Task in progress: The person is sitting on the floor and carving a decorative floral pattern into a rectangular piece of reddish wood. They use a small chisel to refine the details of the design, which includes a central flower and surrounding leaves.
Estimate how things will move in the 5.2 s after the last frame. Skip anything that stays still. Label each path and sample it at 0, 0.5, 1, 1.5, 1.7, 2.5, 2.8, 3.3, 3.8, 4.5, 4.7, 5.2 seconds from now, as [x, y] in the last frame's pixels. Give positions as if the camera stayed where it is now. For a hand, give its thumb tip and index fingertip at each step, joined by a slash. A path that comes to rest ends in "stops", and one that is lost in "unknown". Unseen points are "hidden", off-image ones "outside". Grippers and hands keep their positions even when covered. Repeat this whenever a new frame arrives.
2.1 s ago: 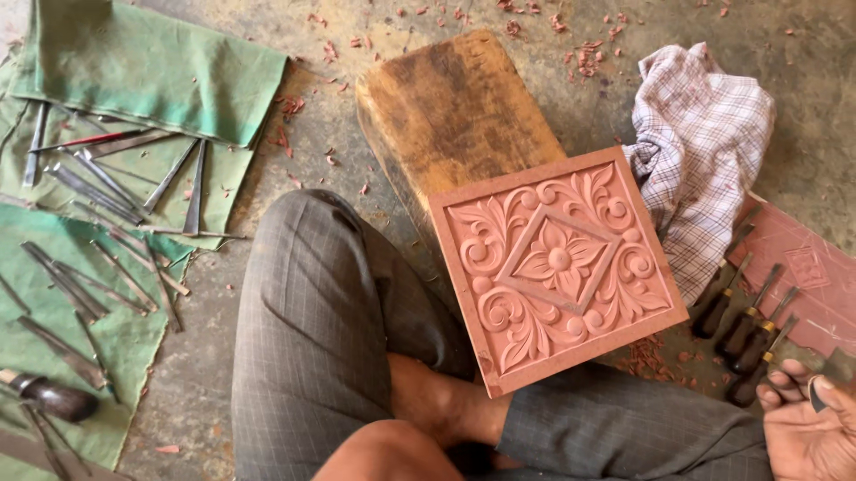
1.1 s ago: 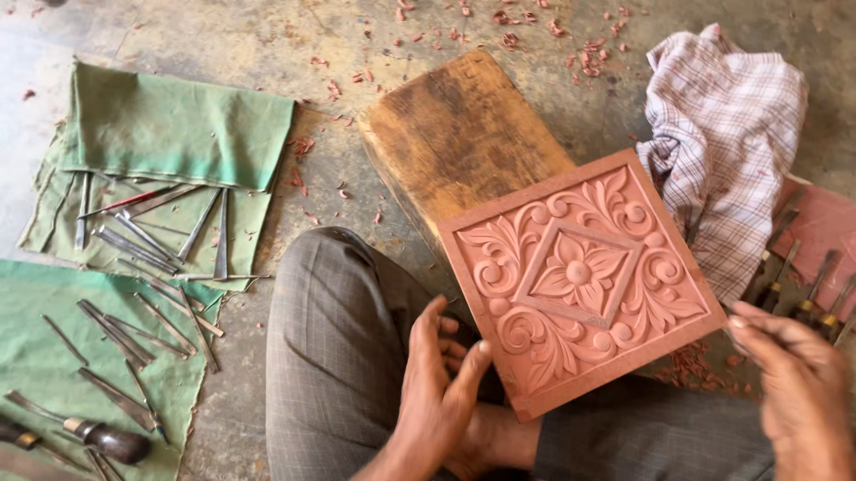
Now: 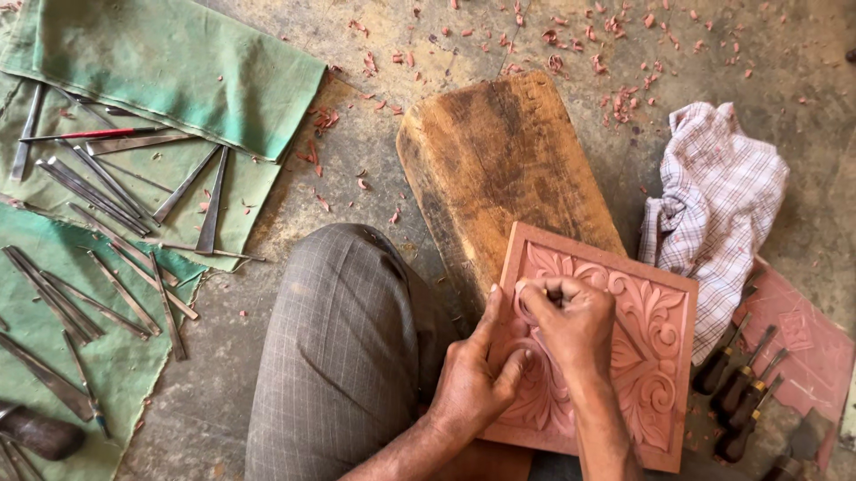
carved reddish wooden panel: [590, 347] [585, 347] [588, 358] [578, 357] [572, 352] [579, 356] [585, 357] [586, 355] [585, 358] [600, 345] [603, 356] [618, 365]
left hand: [525, 356]/[494, 289] [521, 358]/[492, 289] [522, 363]/[495, 294] [518, 360]/[490, 289] [512, 359]/[483, 292] [514, 363]/[488, 294] [518, 366]/[492, 300] [513, 359]/[492, 293] [514, 358]/[491, 291] [514, 352]/[495, 292] [514, 355]/[497, 292] [525, 361]/[511, 299]
right hand: [528, 286]/[529, 286] [527, 287]/[527, 287] [530, 292]/[527, 294] [528, 309]/[530, 304] [544, 315]/[548, 305] [522, 304]/[523, 304] [528, 311]/[526, 307] [528, 309]/[529, 308] [528, 308]/[527, 306] [526, 296]/[527, 294] [531, 297]/[532, 294] [539, 301]/[537, 305]

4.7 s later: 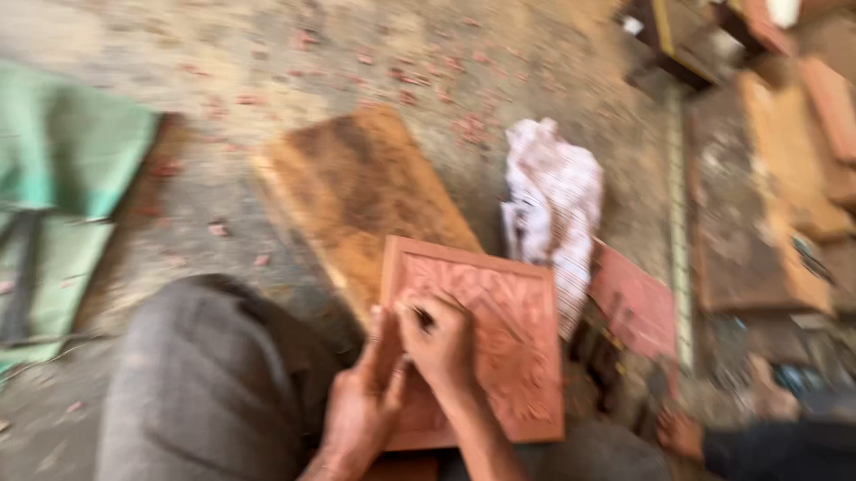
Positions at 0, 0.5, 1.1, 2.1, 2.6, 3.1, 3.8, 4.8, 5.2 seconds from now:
carved reddish wooden panel: [471, 343] [480, 347] [480, 343] [463, 343] [468, 337] [459, 357] [443, 338] [438, 328] [437, 328]
small folded sandpaper piece: hidden hidden [420, 317] [400, 311] [467, 302] [421, 278] hidden hidden hidden
left hand: [400, 363]/[374, 305] [413, 366]/[390, 309] [417, 363]/[385, 328] [402, 365]/[375, 327] [380, 372]/[366, 312] [368, 337]/[366, 286] [352, 332]/[354, 276] [361, 312]/[343, 328] [361, 313]/[344, 331]
right hand: [405, 303]/[406, 300] [414, 305]/[413, 310] [427, 317]/[429, 313] [407, 315]/[409, 311] [470, 307]/[472, 300] [426, 276]/[427, 275] [403, 278]/[404, 280] [391, 287]/[398, 286] [395, 276]/[402, 279]

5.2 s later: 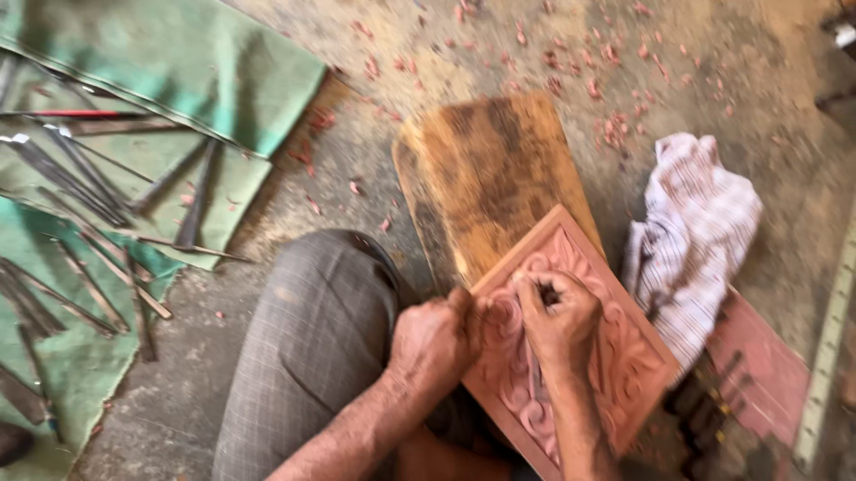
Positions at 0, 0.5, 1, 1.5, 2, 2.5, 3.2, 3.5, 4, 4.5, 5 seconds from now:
right hand: [524, 279]/[528, 283] [528, 278]/[530, 287] [526, 276]/[527, 282] [526, 281]/[532, 284] [528, 282]/[533, 293] [529, 283]/[533, 289] [523, 282]/[526, 286] [521, 282]/[526, 289] [538, 292]/[542, 290] [519, 284]/[523, 283] [523, 283]/[527, 282]

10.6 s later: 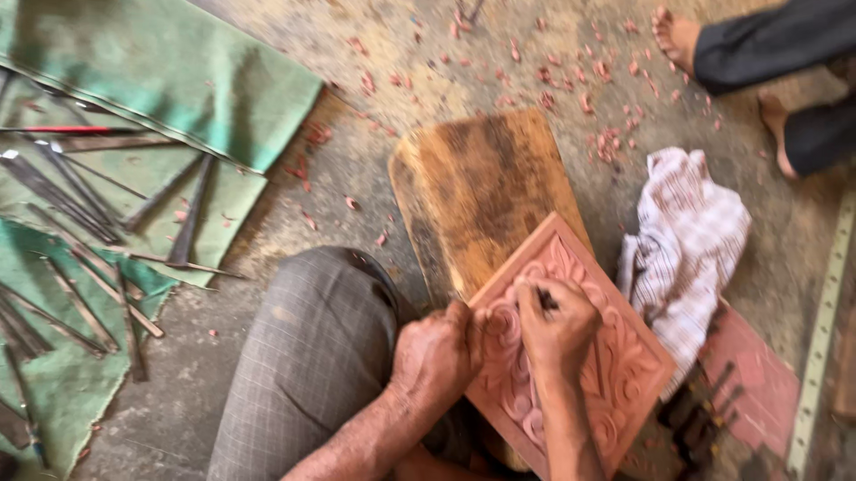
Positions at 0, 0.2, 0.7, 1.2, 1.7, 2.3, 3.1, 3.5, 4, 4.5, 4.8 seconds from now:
carved reddish wooden panel: [558, 350] [562, 349] [568, 354] [578, 328] [587, 322] [562, 307] [557, 302] [556, 299] [560, 308] [564, 307] [556, 302]
small folded sandpaper piece: hidden hidden hidden [606, 387] [613, 426] [590, 405] [564, 385] [563, 380] [565, 395] [568, 389] [563, 383]
left hand: [486, 315]/[465, 328] [482, 313]/[463, 325] [482, 312]/[462, 324] [485, 323]/[468, 346] [495, 373]/[484, 355] [508, 385]/[495, 378] [515, 390]/[504, 376] stops
right hand: [529, 286]/[531, 287] [527, 288]/[531, 285] [528, 289]/[529, 287] [611, 397]/[615, 389] [616, 433]/[622, 426] [592, 406]/[596, 405] [570, 389]/[573, 385] [565, 388]/[572, 388] stops

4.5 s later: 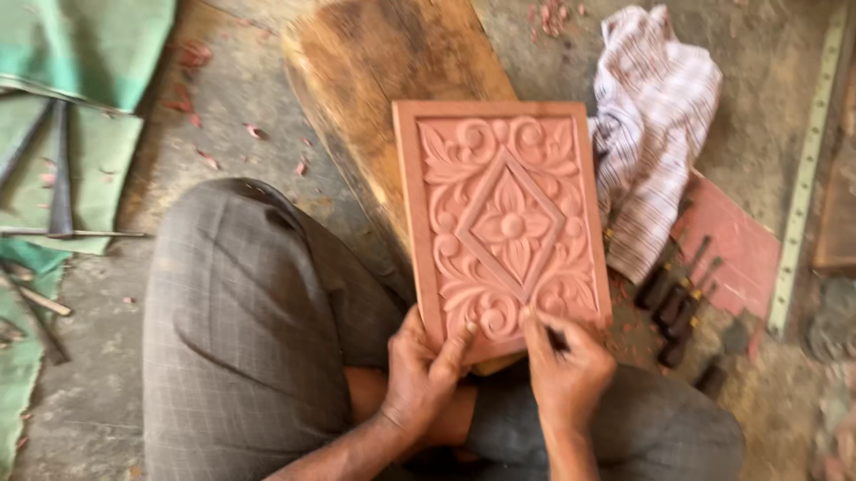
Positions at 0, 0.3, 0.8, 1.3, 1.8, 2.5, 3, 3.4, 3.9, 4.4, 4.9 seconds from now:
small folded sandpaper piece: [528, 310] [521, 306] [524, 322] [544, 331] [528, 317] [538, 314] [521, 311] [526, 317] [514, 319] [522, 319] [525, 323]
right hand: [529, 316]/[535, 312] [525, 312]/[535, 312] [528, 316]/[537, 314] [543, 329]/[551, 323] [532, 316]/[539, 314] [537, 318]/[542, 311] [521, 318]/[526, 314] [528, 317]/[531, 310] [524, 319]/[525, 314] stops

